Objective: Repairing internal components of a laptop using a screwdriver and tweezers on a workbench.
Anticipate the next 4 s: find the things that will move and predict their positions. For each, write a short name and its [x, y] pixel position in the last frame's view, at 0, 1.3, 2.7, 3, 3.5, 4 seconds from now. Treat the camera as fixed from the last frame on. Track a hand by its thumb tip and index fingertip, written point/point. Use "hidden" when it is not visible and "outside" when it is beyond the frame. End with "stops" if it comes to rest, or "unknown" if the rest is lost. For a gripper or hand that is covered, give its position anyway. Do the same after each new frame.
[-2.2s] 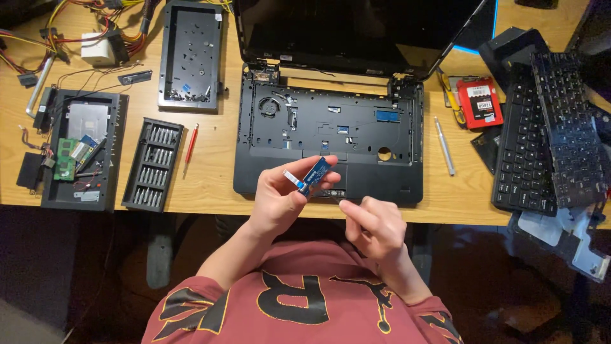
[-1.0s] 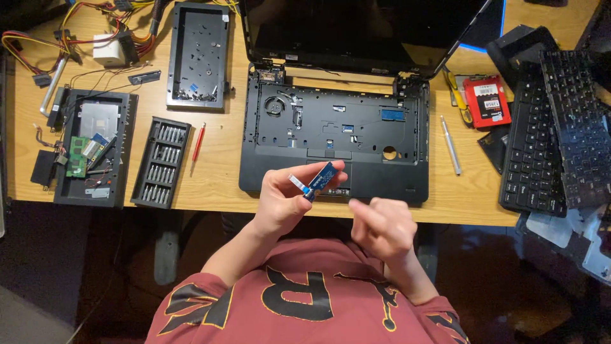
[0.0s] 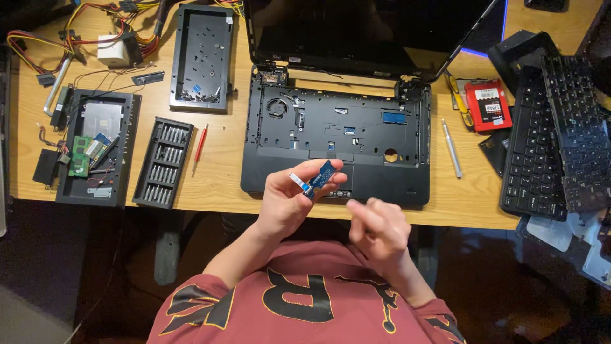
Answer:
small blue circuit board with white ribbon cable: [319, 178] [322, 181] [325, 185] [324, 188] [323, 187] [323, 193]
yellow and black handled screwdriver: hidden hidden hidden [352, 198] [352, 201] [358, 209]
left hand: [303, 199]/[320, 169] [309, 204]/[319, 172] [323, 209]/[330, 160] [319, 212]/[332, 162] [317, 211]/[332, 161] [315, 220]/[337, 173]

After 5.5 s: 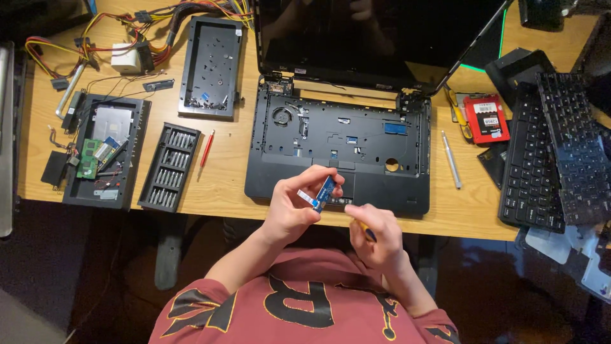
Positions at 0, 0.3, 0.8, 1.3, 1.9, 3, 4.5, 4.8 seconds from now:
left hand: [318, 216]/[335, 172] [318, 216]/[333, 171] [315, 216]/[331, 172] [315, 215]/[331, 172] [315, 216]/[330, 172] [315, 218]/[333, 175] [319, 219]/[328, 176] [319, 217]/[325, 192]

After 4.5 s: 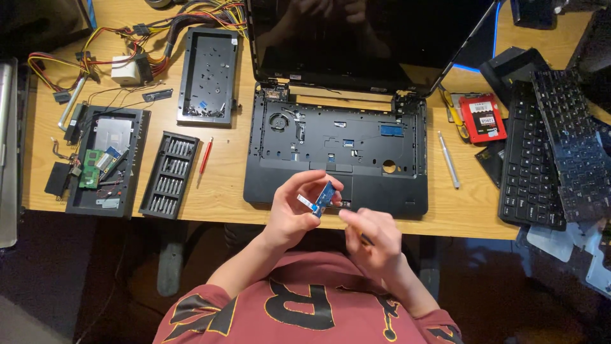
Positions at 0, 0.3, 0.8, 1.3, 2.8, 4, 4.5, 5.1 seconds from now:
yellow and black handled screwdriver: [357, 229] [357, 228] [358, 222] [361, 213] [360, 220] [359, 213] stops
left hand: [317, 220]/[326, 177] [318, 218]/[323, 194] [317, 217]/[320, 198] [314, 219]/[320, 191] [315, 219]/[328, 174] [316, 218]/[329, 174] [315, 215]/[327, 171] [311, 209]/[322, 167]

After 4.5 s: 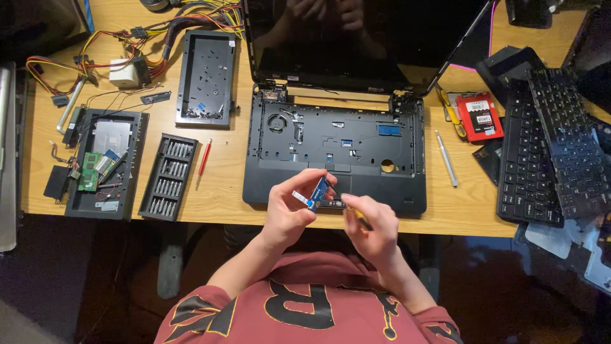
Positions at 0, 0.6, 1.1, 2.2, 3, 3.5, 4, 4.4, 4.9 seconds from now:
small blue circuit board with white ribbon cable: [318, 193] [316, 190] [343, 203] [348, 200] [330, 177] [337, 175] [335, 177] [334, 176] [328, 172]
yellow and black handled screwdriver: [355, 211] [357, 215] [372, 218] [379, 211] [352, 204] [357, 201] [356, 205] [358, 201] [359, 206]
left hand: [313, 215]/[325, 172] [309, 210]/[320, 168] [349, 217]/[336, 185] [346, 210]/[352, 189] [319, 179]/[322, 166] [321, 183]/[328, 171] [326, 190]/[329, 173] [322, 184]/[328, 170] [318, 181]/[323, 166]
right hand: [346, 214]/[346, 205] [345, 211]/[346, 201] [364, 214]/[364, 196] [356, 204]/[358, 195] [347, 202]/[347, 176] [347, 200]/[350, 179] [348, 196]/[345, 177] [351, 199]/[348, 181] [350, 200]/[349, 189]

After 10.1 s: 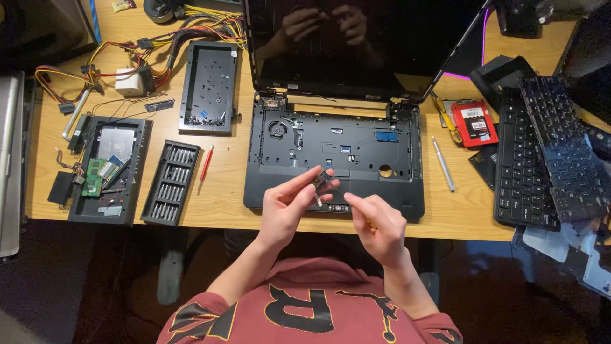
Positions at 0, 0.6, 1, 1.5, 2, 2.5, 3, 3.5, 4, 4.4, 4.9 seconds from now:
small blue circuit board with white ribbon cable: [321, 181] [326, 183] [324, 179] [322, 177] [321, 178] [316, 175] [350, 203] [349, 207] [345, 216] [340, 211] [342, 208]
yellow and black handled screwdriver: [360, 211] [359, 214] [356, 212] [354, 218] [351, 215] [347, 211] [370, 208] [375, 197] [371, 205] [364, 208] [364, 200]
left hand: [311, 188]/[321, 167] [319, 198]/[325, 165] [314, 192]/[318, 162] [311, 188]/[318, 163] [306, 186]/[316, 165] [302, 182]/[312, 163] [335, 206]/[335, 183] [347, 219]/[350, 194] [336, 205]/[341, 211] [334, 205]/[335, 212] [333, 205]/[335, 207]
right hand: [353, 204]/[348, 193] [349, 204]/[343, 194] [347, 207]/[340, 196] [346, 205]/[340, 194] [343, 207]/[335, 196] [342, 203]/[336, 191] [354, 203]/[359, 185] [362, 198]/[357, 197] [356, 200]/[354, 194] [346, 206]/[348, 200] [352, 198]/[345, 199]

